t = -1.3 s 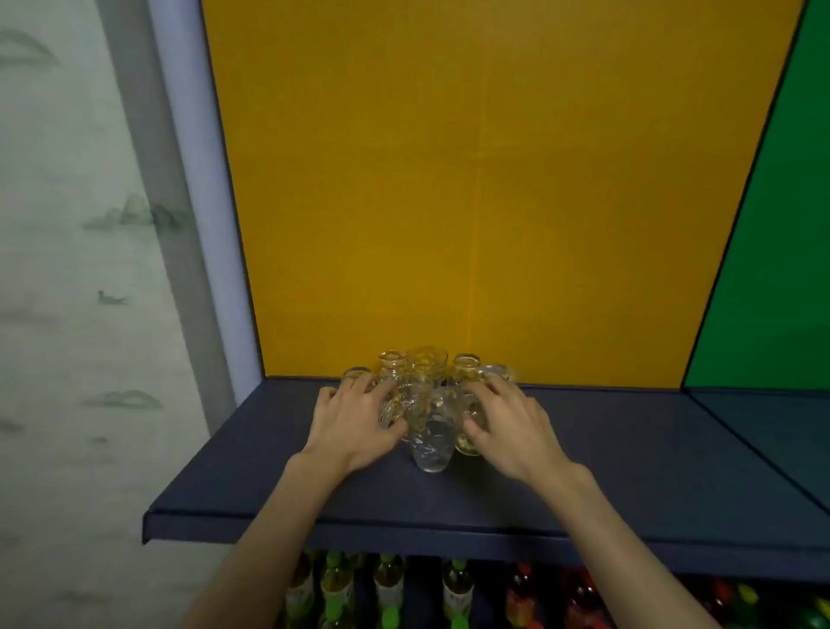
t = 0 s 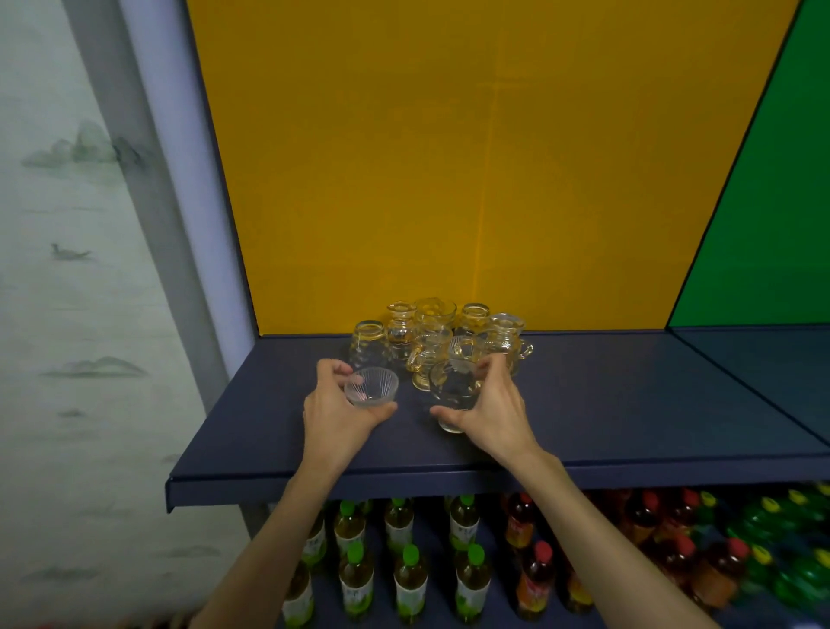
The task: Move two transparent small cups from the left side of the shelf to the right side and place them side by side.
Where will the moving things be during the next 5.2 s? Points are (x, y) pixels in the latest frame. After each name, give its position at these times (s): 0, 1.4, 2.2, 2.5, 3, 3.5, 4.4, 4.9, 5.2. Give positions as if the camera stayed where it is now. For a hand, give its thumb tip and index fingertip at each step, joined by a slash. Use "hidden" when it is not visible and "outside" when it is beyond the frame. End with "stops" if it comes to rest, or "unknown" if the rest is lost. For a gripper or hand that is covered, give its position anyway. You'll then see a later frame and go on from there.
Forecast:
small ribbed transparent cup: (371, 386) outside outside outside outside outside outside stops
clear glass cup: (455, 394) outside outside outside outside outside outside outside outside
left hand: (398, 405)/(352, 374) outside outside outside outside outside outside outside outside
right hand: (429, 410)/(473, 368) outside outside outside outside outside outside outside outside

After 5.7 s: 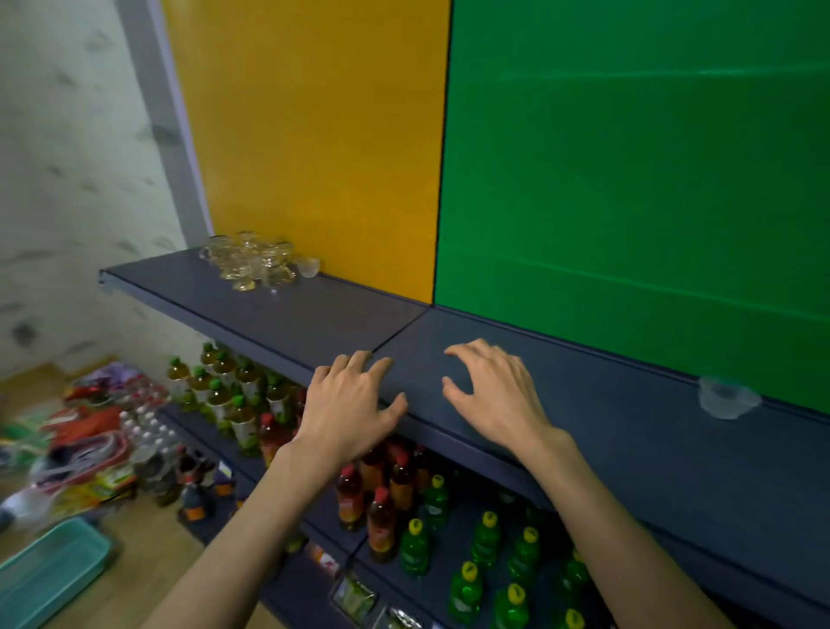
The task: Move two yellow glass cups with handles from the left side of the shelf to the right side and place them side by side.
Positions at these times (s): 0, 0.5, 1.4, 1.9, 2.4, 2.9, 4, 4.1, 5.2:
yellow glass cup with handle: (231, 266) (231, 266) (231, 266) (231, 266) (231, 266) (218, 260) (228, 271) (233, 277) (422, 335)
yellow glass cup with handle: (244, 271) (244, 271) (244, 271) (244, 271) (244, 271) (240, 270) (235, 274) (240, 281) (432, 389)
left hand: (406, 392)/(389, 358) (225, 355)/(220, 322) (175, 270)/(178, 254) (191, 251)/(191, 242) (217, 252)/(219, 244) (204, 255)/(209, 250) (205, 272)/(222, 258) (208, 277)/(229, 263) (415, 340)/(422, 319)
right hand: (443, 373)/(446, 344) (263, 342)/(273, 318) (224, 275)/(236, 264) (218, 274)/(233, 264) (221, 270)/(243, 259) (214, 262)/(247, 256) (218, 268)/(247, 258) (223, 273)/(254, 265) (419, 385)/(460, 364)

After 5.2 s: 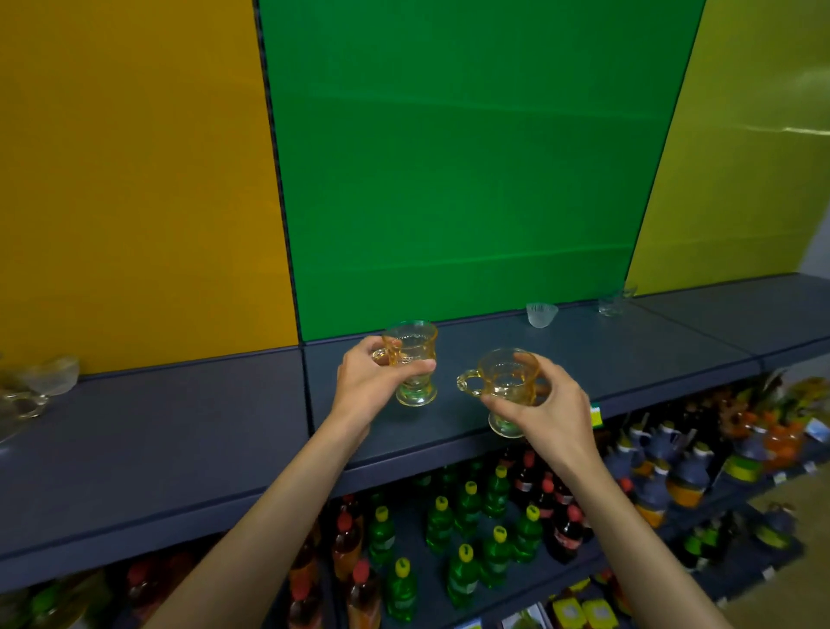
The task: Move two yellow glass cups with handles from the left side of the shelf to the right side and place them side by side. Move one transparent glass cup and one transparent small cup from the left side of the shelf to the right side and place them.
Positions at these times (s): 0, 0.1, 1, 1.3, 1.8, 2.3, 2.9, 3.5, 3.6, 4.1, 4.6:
yellow glass cup with handle: (412, 362) (415, 352) (378, 326) stops
yellow glass cup with handle: (507, 390) (500, 378) (445, 315) (435, 314) (431, 315) (418, 322) stops
left hand: (435, 364)/(404, 347) (436, 350)/(407, 338) (393, 330)/(369, 315) (391, 330)/(365, 316) (380, 306)/(351, 300) (375, 315)/(337, 302) (204, 407)/(131, 391) outside outside outside outside
right hand: (481, 398)/(509, 358) (477, 387)/(501, 347) (430, 318)/(447, 299) (422, 317)/(438, 300) (417, 321)/(433, 298) (406, 303)/(400, 289) (236, 400)/(210, 376) outside outside outside outside

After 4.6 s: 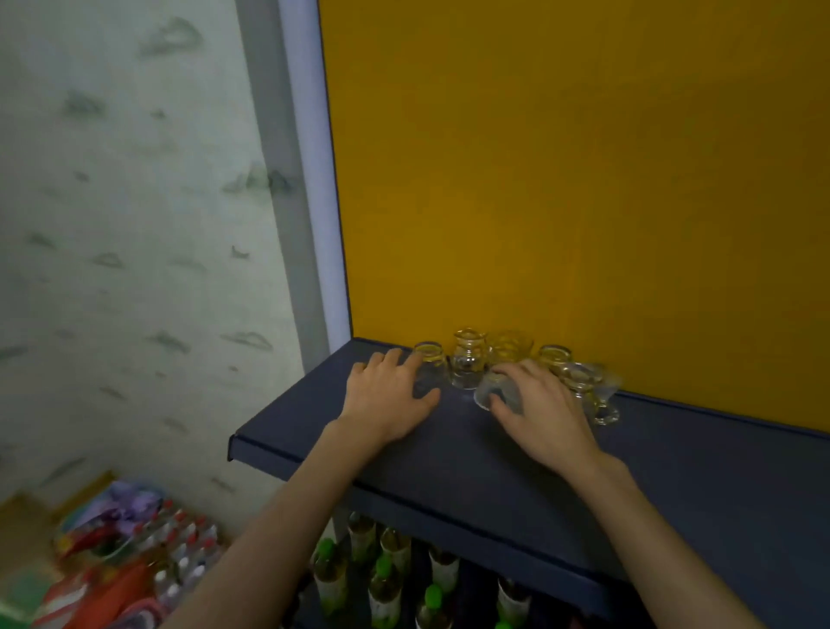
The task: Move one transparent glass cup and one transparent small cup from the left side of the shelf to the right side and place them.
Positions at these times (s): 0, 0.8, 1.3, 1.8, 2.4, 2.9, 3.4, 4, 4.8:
clear glass cup: (429, 364) (428, 365) (417, 363) (420, 375) (480, 391) (732, 504) hidden hidden hidden
small ribbed transparent cup: (504, 390) (504, 390) (521, 397) (518, 409) (562, 432) outside hidden hidden hidden
left hand: (438, 387)/(420, 347) (444, 381)/(419, 344) (431, 374)/(401, 340) (434, 388)/(417, 349) (493, 416)/(478, 364) (768, 567)/(731, 452) unknown
right hand: (491, 396)/(494, 370) (518, 408)/(526, 383) (513, 417)/(529, 397) (492, 424)/(527, 415) (514, 438)/(570, 414) (800, 604)/outside unknown

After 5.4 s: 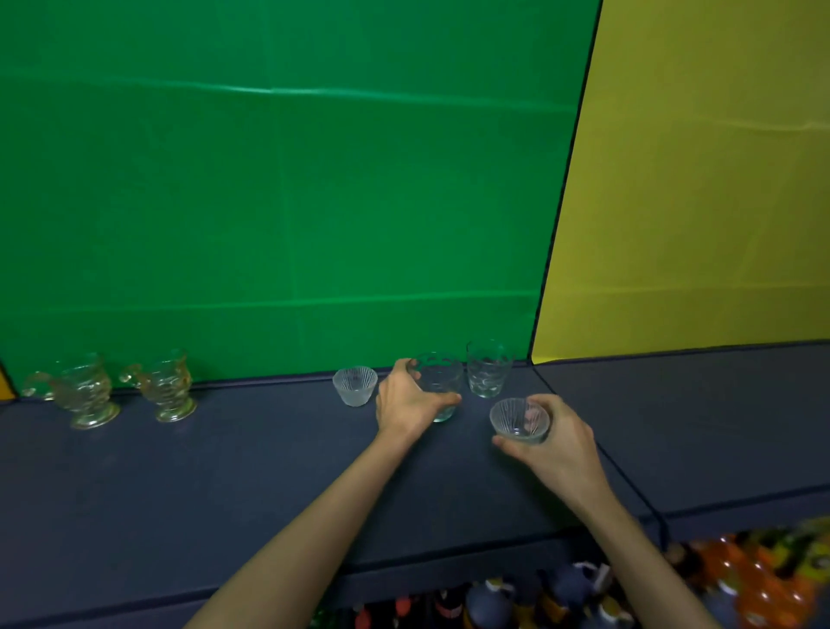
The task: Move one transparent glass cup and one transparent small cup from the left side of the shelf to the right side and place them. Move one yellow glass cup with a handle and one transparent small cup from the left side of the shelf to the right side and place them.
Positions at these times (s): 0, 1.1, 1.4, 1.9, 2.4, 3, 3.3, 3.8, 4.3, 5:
clear glass cup: (440, 385) (435, 369) (435, 369) (435, 369) (435, 369) (435, 369) (435, 369) hidden hidden hidden
small ribbed transparent cup: (520, 420) (417, 389) (328, 381) (273, 384) (282, 389) (286, 393) (286, 393) (286, 393) hidden hidden
left hand: (463, 393)/(413, 361) (366, 371)/(351, 339) (276, 403)/(261, 371) (215, 429)/(208, 392) (208, 434)/(202, 392) (221, 435)/(202, 395) (165, 460)/(138, 414) outside outside outside
right hand: (493, 445)/(524, 408) (397, 413)/(421, 374) (308, 404)/(336, 361) (251, 401)/(292, 371) (255, 407)/(305, 373) (263, 405)/(273, 374) (207, 444)/(211, 407) outside outside outside

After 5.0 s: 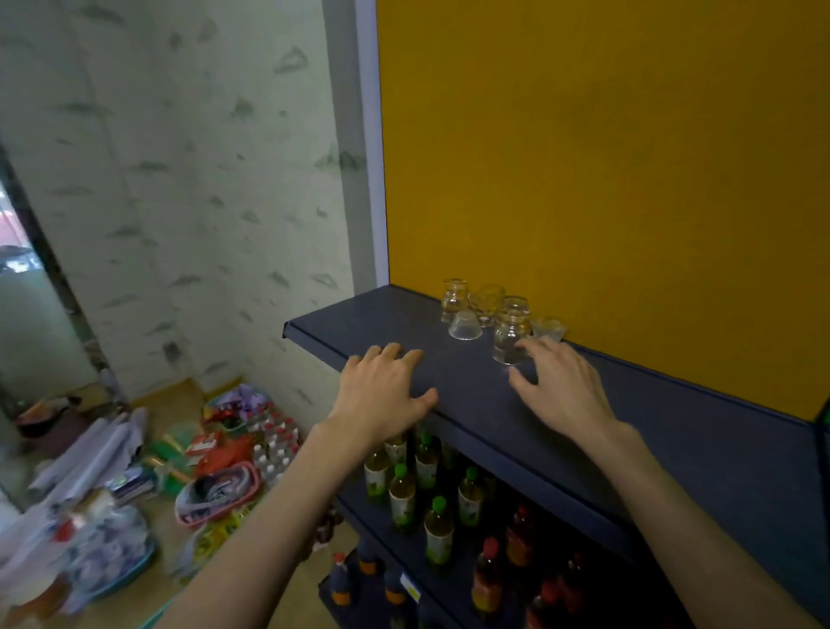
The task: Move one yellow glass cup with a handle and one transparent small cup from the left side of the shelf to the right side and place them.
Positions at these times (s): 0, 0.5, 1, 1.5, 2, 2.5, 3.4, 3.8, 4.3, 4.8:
small ribbed transparent cup: (464, 326) (464, 326) (464, 326) (461, 335) (446, 303) (443, 299) (455, 309) (456, 313) (528, 343) (792, 510)
yellow glass cup with handle: (512, 335) (512, 335) (512, 335) (512, 335) (510, 338) (506, 329) (508, 350) (515, 355) (590, 391) outside
left hand: (438, 384)/(421, 345) (445, 328)/(440, 305) (467, 321)/(468, 304) (462, 344)/(464, 316) (451, 312)/(440, 289) (446, 307)/(442, 284) (455, 318)/(455, 293) (455, 322)/(458, 296) (524, 363)/(528, 328) (810, 571)/(780, 480)
right hand: (510, 366)/(518, 346) (522, 333)/(536, 314) (504, 342)/(534, 326) (493, 346)/(528, 325) (476, 349)/(515, 340) (480, 341)/(511, 327) (481, 339)/(518, 315) (484, 343)/(531, 337) (550, 370)/(610, 363) outside

